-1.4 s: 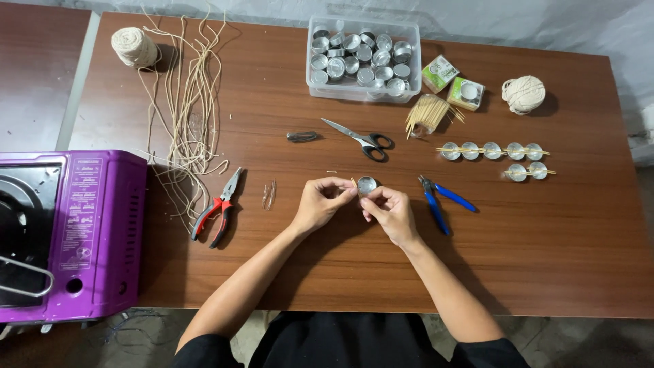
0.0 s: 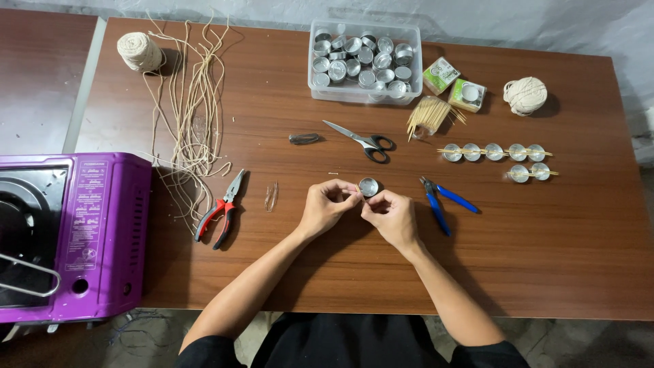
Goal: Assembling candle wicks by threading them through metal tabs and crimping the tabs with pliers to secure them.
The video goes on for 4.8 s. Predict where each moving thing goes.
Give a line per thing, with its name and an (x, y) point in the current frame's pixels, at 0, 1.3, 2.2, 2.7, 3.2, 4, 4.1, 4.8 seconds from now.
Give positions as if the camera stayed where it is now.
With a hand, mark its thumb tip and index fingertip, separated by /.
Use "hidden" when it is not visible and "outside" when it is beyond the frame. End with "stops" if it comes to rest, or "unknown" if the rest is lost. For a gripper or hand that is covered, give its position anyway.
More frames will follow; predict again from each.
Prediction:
red-handled needle-nose pliers: (224, 206) (224, 206) (339, 179) (352, 167) (372, 171) (377, 185) stops
wooden toothpick wick holder: (364, 198) (363, 188) (361, 191) (359, 188) (357, 192) (345, 160) stops
left hand: (360, 197)/(358, 189) (244, 214)/(213, 195) (356, 197)/(358, 185) (359, 185)/(363, 188) (361, 191)/(363, 196) (343, 166)/(344, 159) (343, 167)/(344, 160) (345, 169)/(343, 171)
right hand: (363, 206)/(367, 203) (366, 196)/(364, 195) (362, 196)/(364, 192) (369, 189)/(369, 169) (364, 176)/(361, 167) (373, 192)/(378, 185) (374, 190)/(381, 187) (375, 200)/(382, 197)

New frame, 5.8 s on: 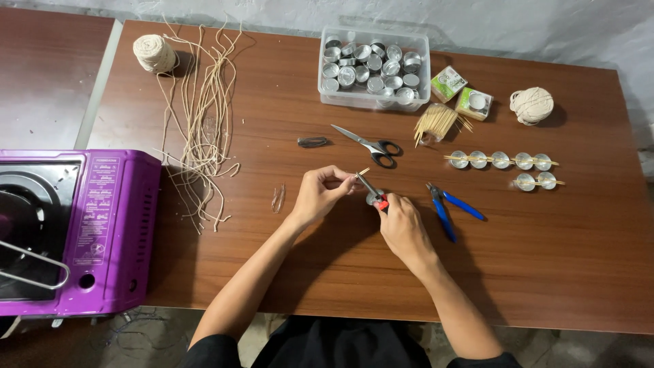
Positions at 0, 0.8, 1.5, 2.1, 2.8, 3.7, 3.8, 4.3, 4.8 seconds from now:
left hand: (358, 181)/(358, 180) (356, 183)/(354, 181) (357, 182)/(356, 180) (357, 183)/(355, 180) (356, 182)/(354, 181) (355, 174)/(354, 164) (355, 176)/(355, 165) (354, 181)/(355, 170) (355, 184)/(356, 173)

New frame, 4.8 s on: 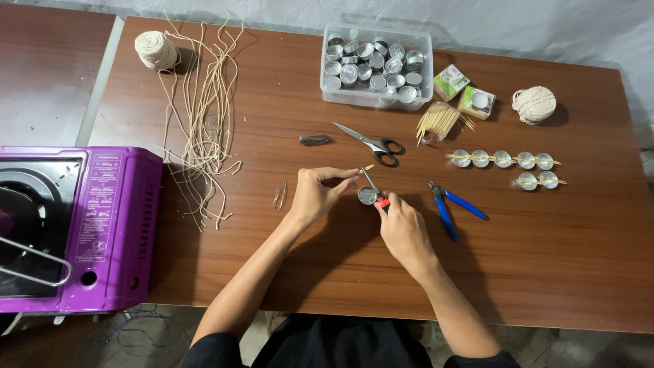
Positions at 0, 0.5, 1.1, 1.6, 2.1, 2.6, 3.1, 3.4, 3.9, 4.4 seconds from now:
red-handled needle-nose pliers: (382, 201) (380, 202) (379, 202) (379, 201) (380, 200) (401, 192) (379, 192) (355, 194) (235, 216) (236, 217)
wooden toothpick wick holder: (363, 170) (364, 172) (362, 171) (360, 171) (362, 171) (327, 175) (325, 189) (325, 189) (325, 189) (328, 182)
left hand: (358, 182)/(359, 171) (357, 180)/(358, 170) (362, 178)/(359, 171) (361, 177)/(358, 171) (361, 175)/(359, 170) (328, 180)/(326, 173) (354, 203)/(346, 168) (367, 233)/(359, 188) (249, 242)/(227, 211) (251, 223)/(229, 198)
right hand: (376, 205)/(385, 198) (374, 206)/(383, 202) (374, 207)/(381, 200) (374, 207)/(384, 203) (377, 204)/(385, 199) (386, 195)/(402, 187) (378, 204)/(369, 191) (363, 206)/(355, 194) (338, 196)/(339, 185) (336, 188)/(340, 186)

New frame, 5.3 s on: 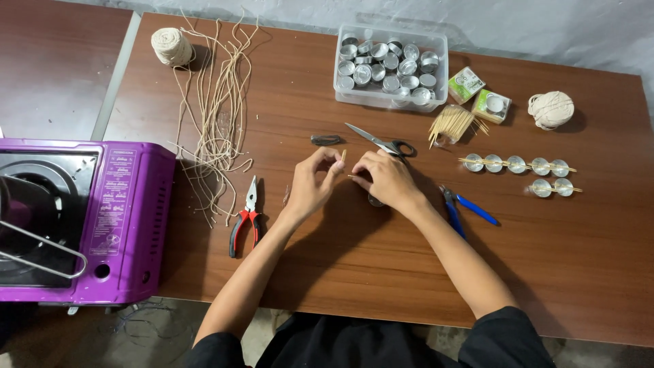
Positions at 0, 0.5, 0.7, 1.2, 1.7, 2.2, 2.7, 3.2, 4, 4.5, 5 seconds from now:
wooden toothpick wick holder: (342, 158) (353, 167) (354, 171) (354, 173) (355, 179) (358, 180) (354, 177) (352, 170) (352, 174) (352, 182) (353, 180)
short candle wick piece: (350, 176) (363, 160) (357, 166) (357, 169) (357, 174) hidden hidden hidden hidden hidden hidden
left hand: (342, 161)/(341, 160) (349, 173)/(352, 171) (351, 177)/(353, 174) (351, 180)/(353, 180) (351, 184)/(354, 183) (352, 183)/(355, 181) (351, 180)/(348, 172) (349, 171)/(349, 163) (348, 181)/(345, 163) (349, 183)/(351, 171) (348, 185)/(350, 168)
right hand: (354, 178)/(356, 173) (367, 161)/(365, 159) (360, 166)/(358, 163) (361, 167)/(358, 167) (362, 172)/(360, 173) (364, 175)/(363, 174) (360, 175)/(358, 178) (351, 174)/(350, 173) (351, 176)/(348, 161) (362, 181)/(357, 178) (361, 179)/(358, 176)

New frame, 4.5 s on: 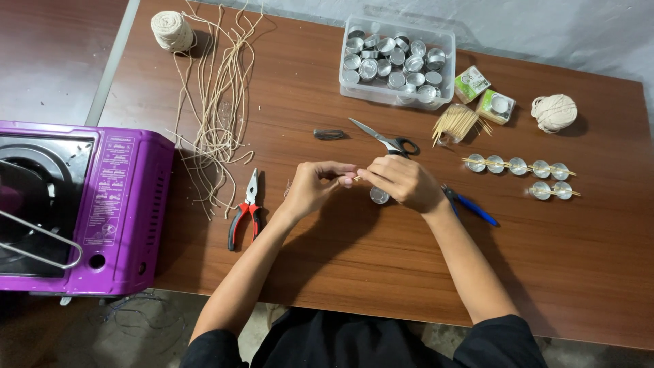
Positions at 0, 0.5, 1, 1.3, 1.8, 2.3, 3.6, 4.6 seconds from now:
wooden toothpick wick holder: (357, 178) (358, 176) (363, 178) (367, 182) (378, 185) (376, 189) (379, 189) (384, 190)
left hand: (353, 179)/(356, 166) (351, 180)/(354, 164) (360, 181)/(359, 166) (364, 184)/(363, 170) (375, 189)/(374, 175) (373, 188)/(372, 184) (376, 194)/(374, 191) (377, 193)/(375, 188)
right hand: (367, 177)/(362, 173) (366, 175)/(362, 172) (367, 179)/(364, 177) (371, 179)/(367, 178) (381, 183)/(377, 182) (377, 189)/(377, 186) (382, 187)/(380, 187) (398, 189)/(394, 188)

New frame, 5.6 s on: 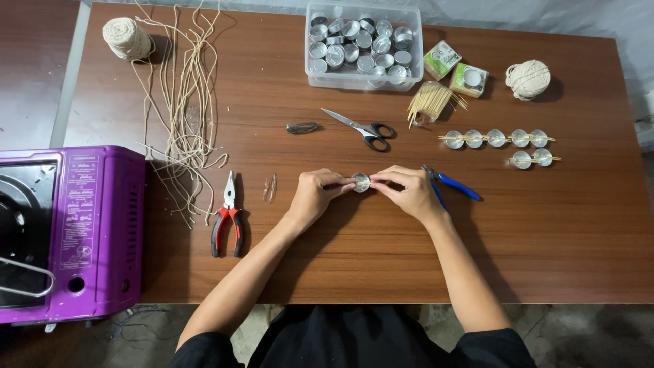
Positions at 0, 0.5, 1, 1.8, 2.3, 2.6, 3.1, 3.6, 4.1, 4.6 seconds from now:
aluminium tealight cup: (361, 183) (361, 183) (361, 183) (357, 182) (405, 171) (488, 164) (498, 163) (499, 162) (500, 163) (497, 158)
wooden toothpick wick holder: (363, 181) (361, 182) (361, 182) (358, 181) (405, 170) (490, 163) (500, 162) (500, 161) (502, 163) (496, 156)
left hand: (355, 188)/(354, 181) (352, 188)/(350, 181) (352, 192)/(347, 174) (347, 193)/(339, 169) (349, 192)/(342, 169) (356, 188)/(350, 167) (352, 184)/(344, 168) (350, 185)/(342, 170) (351, 185)/(342, 170) (345, 180)/(336, 168)
right hand: (372, 182)/(370, 178) (375, 183)/(370, 172) (374, 182)/(369, 172) (361, 197)/(359, 168) (403, 185)/(405, 163) (486, 179)/(489, 155) (497, 178)/(498, 154) (497, 180)/(498, 157) (499, 179)/(501, 157) (480, 175)/(484, 150)

